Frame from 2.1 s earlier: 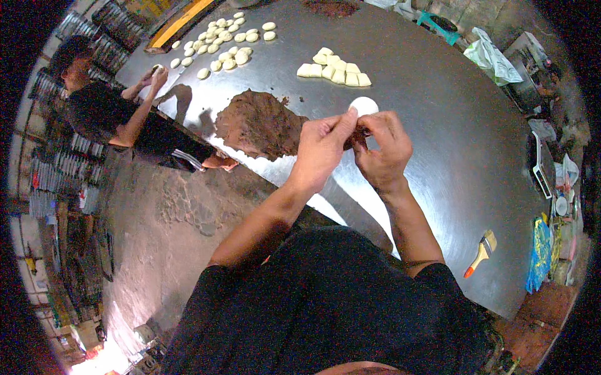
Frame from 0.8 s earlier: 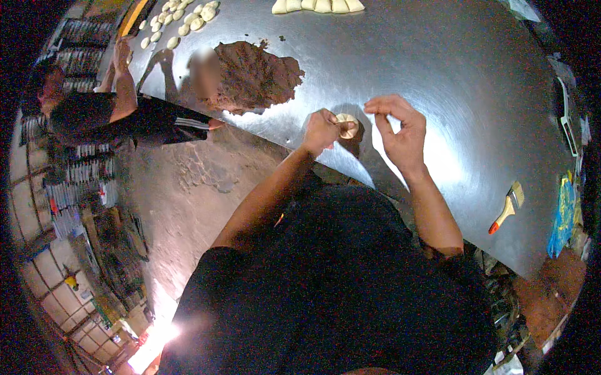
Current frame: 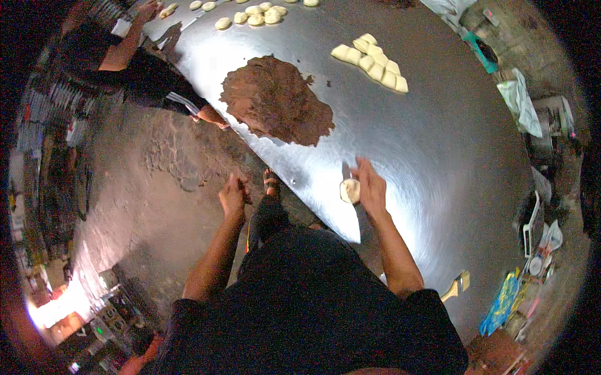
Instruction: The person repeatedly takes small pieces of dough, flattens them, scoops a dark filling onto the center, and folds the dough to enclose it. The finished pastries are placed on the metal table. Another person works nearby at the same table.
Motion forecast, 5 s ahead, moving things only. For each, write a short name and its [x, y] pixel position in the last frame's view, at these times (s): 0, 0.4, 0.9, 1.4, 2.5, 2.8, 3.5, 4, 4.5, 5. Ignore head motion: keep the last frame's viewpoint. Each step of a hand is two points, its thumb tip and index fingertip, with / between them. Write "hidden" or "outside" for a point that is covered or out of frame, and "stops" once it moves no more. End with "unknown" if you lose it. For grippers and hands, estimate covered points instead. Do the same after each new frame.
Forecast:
white dough piece: [350, 191] [316, 110] hidden hidden hidden hidden hidden hidden hidden hidden
white dough piece: [401, 84] [401, 84] [403, 88] [388, 165] [315, 86] [307, 105] [335, 126] [387, 144] [418, 149] [437, 150]
left hand: [233, 172]/[247, 183] [226, 196]/[235, 202] [212, 194]/[218, 200] [385, 170]/[385, 163] [224, 174]/[245, 178] [222, 156]/[243, 161] [325, 116]/[336, 114] [382, 134]/[380, 116] [407, 142]/[414, 140] [428, 144]/[423, 142]
right hand: [362, 170]/[359, 160] [336, 113]/[341, 101] [399, 87]/[410, 84] [404, 154]/[397, 155] [308, 94]/[317, 86] [299, 98]/[304, 98] [347, 149]/[349, 141] [399, 168]/[412, 165] [413, 171]/[429, 160] [420, 166]/[434, 163]

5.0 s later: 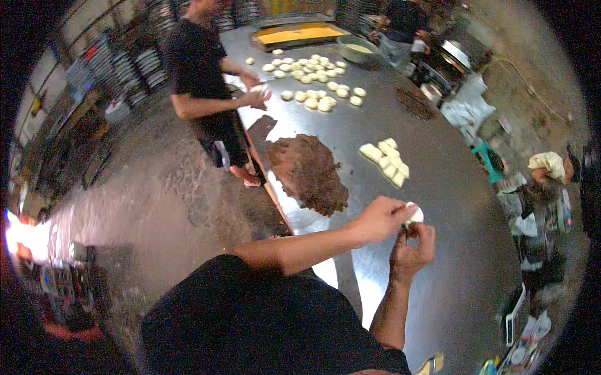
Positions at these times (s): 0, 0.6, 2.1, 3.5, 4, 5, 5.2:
white dough piece: [413, 215] [399, 209] [347, 217] [336, 254] hidden hidden hidden
white dough piece: [398, 179] [398, 179] [398, 179] [398, 179] [395, 175] [349, 224] [334, 238]
white dough piece: [391, 172] [391, 172] [391, 172] [391, 172] [391, 172] [401, 185] [381, 184]
left hand: [407, 210]/[405, 212] [387, 202]/[390, 202] [337, 222]/[344, 218] [229, 218]/[240, 230] [226, 206]/[235, 219] [324, 237]/[329, 228] [336, 238]/[338, 230]
right hand: [399, 227]/[410, 224] [390, 226]/[404, 217] [363, 257]/[364, 249] [339, 259]/[344, 252] [391, 173]/[402, 179] [402, 206]/[409, 193] [366, 224]/[366, 220]

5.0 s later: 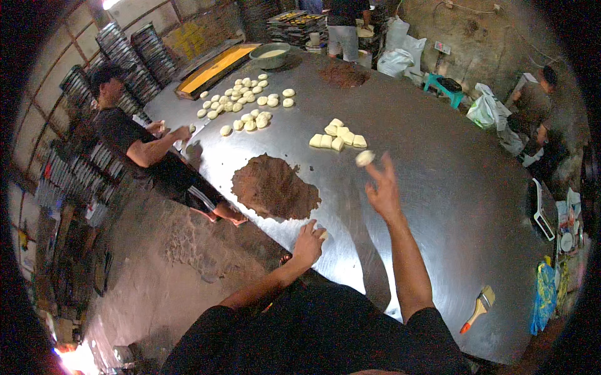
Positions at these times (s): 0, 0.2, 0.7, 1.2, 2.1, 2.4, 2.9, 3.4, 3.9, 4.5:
white dough piece: [336, 218] [328, 237] [351, 221] [310, 200] [315, 222] [327, 214] [339, 195] [336, 183] [349, 178] [347, 180]
white dough piece: [364, 158] [349, 165] stops
left hand: [321, 240]/[322, 229] [330, 236]/[328, 228] [325, 171]/[338, 208] [253, 229]/[271, 235] [296, 198]/[316, 206] [316, 207]/[323, 205] [334, 196]/[338, 193] [330, 182]/[339, 179] [337, 180]/[345, 179] [339, 191]/[343, 191]
right hand: [372, 178]/[373, 162] [349, 210]/[348, 207] [357, 199]/[355, 215] [312, 208]/[309, 198] [324, 208]/[315, 211] [337, 206]/[341, 202] [342, 201]/[345, 197] [340, 206]/[344, 197] [344, 197]/[351, 190] [343, 212]/[341, 198]

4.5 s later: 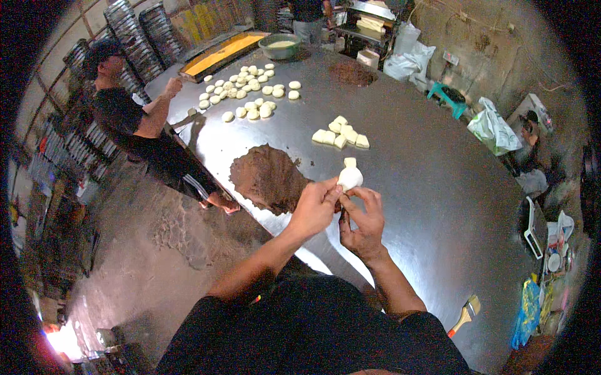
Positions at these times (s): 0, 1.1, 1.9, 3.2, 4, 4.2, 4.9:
white dough piece: [350, 179] [325, 238] [257, 124] hidden hidden hidden hidden
white dough piece: [350, 162] [350, 162] hidden [327, 242] [301, 187] [302, 189] [319, 206]
left hand: [342, 190]/[346, 190] [296, 214]/[303, 234] [235, 237]/[244, 247] [304, 198]/[315, 224] [247, 223]/[256, 229] [264, 186]/[279, 189] [313, 200]/[319, 194]
right hand: [344, 210]/[344, 197] [332, 187]/[342, 160] [318, 153]/[324, 141] [335, 216]/[327, 220] [295, 188]/[299, 184] [313, 165]/[304, 168] [330, 188]/[329, 189]

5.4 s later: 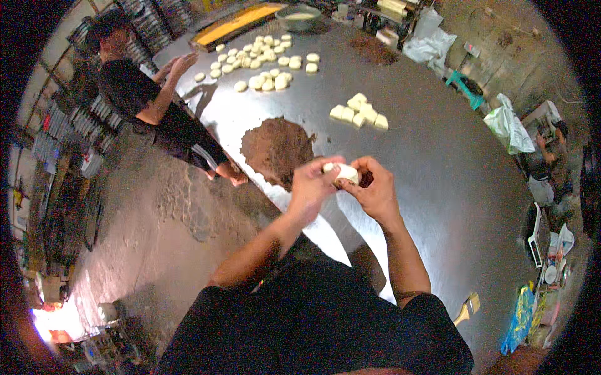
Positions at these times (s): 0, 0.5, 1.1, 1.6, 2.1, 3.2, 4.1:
white dough piece: [343, 173] [364, 170] [369, 159] [383, 162] [363, 188] [344, 228] hidden
left hand: [338, 168]/[342, 161] [359, 166]/[362, 160] [363, 159]/[369, 158] [370, 170]/[379, 173] [354, 194]/[353, 192] [254, 215]/[272, 230] [222, 224]/[232, 235]
right hand: [345, 183]/[353, 176] [364, 186]/[375, 178] [377, 185]/[385, 181] [375, 188]/[386, 184] [368, 222]/[367, 213] [349, 199]/[348, 195] [355, 129]/[356, 112]

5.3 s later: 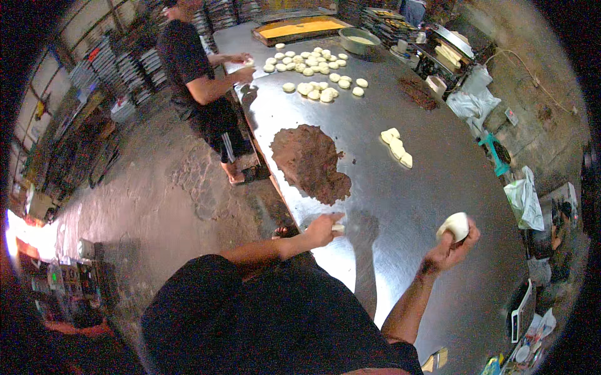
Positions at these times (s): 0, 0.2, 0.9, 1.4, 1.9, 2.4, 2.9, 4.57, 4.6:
white dough piece: [338, 228] [338, 235] [390, 204] [337, 200] [337, 194] [344, 206] [366, 198] [408, 187] [406, 187]
pair of joined dough pieces: [454, 227] [376, 173] [365, 158] stops
left hand: [343, 231]/[342, 219] [335, 243]/[339, 235] [385, 162]/[378, 198] [277, 198]/[286, 210] [279, 197]/[287, 209] [337, 196]/[344, 198] [362, 193]/[365, 187] [393, 186]/[401, 198] [393, 184]/[402, 198]
right hand: [446, 227]/[463, 221] [390, 203]/[396, 192] [385, 201]/[410, 190] [340, 203]/[341, 201] [335, 200]/[337, 197] [358, 201]/[358, 203] [366, 208]/[377, 204] [391, 209]/[398, 203] [390, 209]/[397, 202]

